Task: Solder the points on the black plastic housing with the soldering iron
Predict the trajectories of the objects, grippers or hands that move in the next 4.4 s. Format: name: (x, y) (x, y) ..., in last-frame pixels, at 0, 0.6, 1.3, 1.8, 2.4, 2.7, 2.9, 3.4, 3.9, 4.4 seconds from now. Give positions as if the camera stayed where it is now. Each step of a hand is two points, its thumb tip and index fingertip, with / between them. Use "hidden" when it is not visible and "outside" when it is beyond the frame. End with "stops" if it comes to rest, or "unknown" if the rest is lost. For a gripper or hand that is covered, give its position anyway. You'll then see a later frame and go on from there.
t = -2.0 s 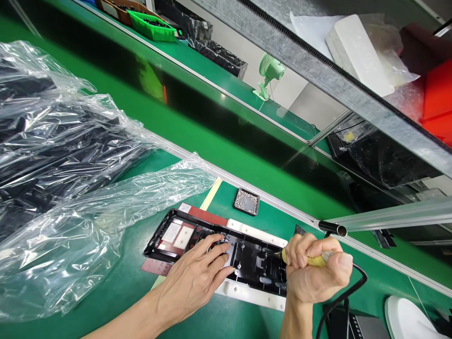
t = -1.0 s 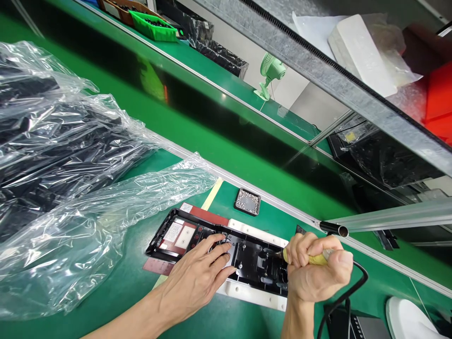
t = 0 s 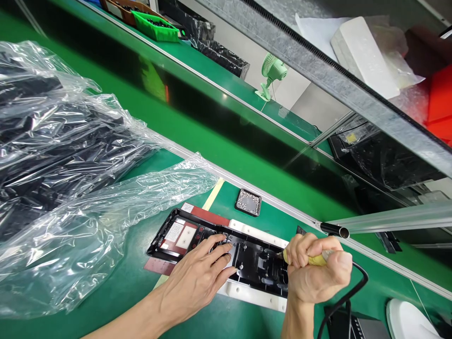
yellow-handled soldering iron: (301, 256) (300, 257) (302, 257) (302, 258) (304, 260) (305, 261) (310, 261) (335, 304) (329, 311) outside
right hand: (330, 246)/(313, 258) (330, 247)/(313, 259) (333, 250)/(315, 260) (335, 247)/(315, 259) (339, 250)/(318, 262) (339, 251)/(318, 264) (329, 243)/(325, 264) (400, 320)/(371, 333) outside outside

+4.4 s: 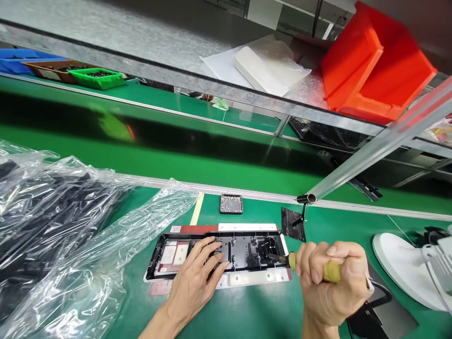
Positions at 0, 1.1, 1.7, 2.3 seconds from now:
yellow-handled soldering iron: (311, 266) (335, 237) (338, 209) (317, 198)
right hand: (350, 255)/(334, 255) (380, 236)/(367, 242) (380, 206)/(367, 212) (334, 189)/(327, 193)

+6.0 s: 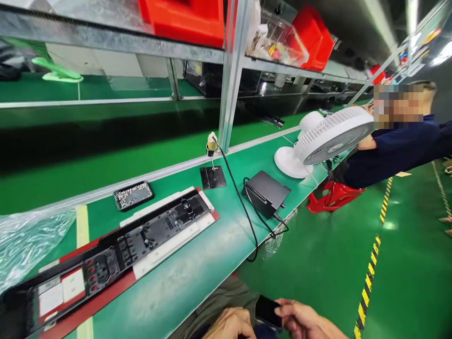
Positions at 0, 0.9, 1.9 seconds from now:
right hand: (271, 307)/(272, 311) outside/(270, 307) outside/(266, 306)

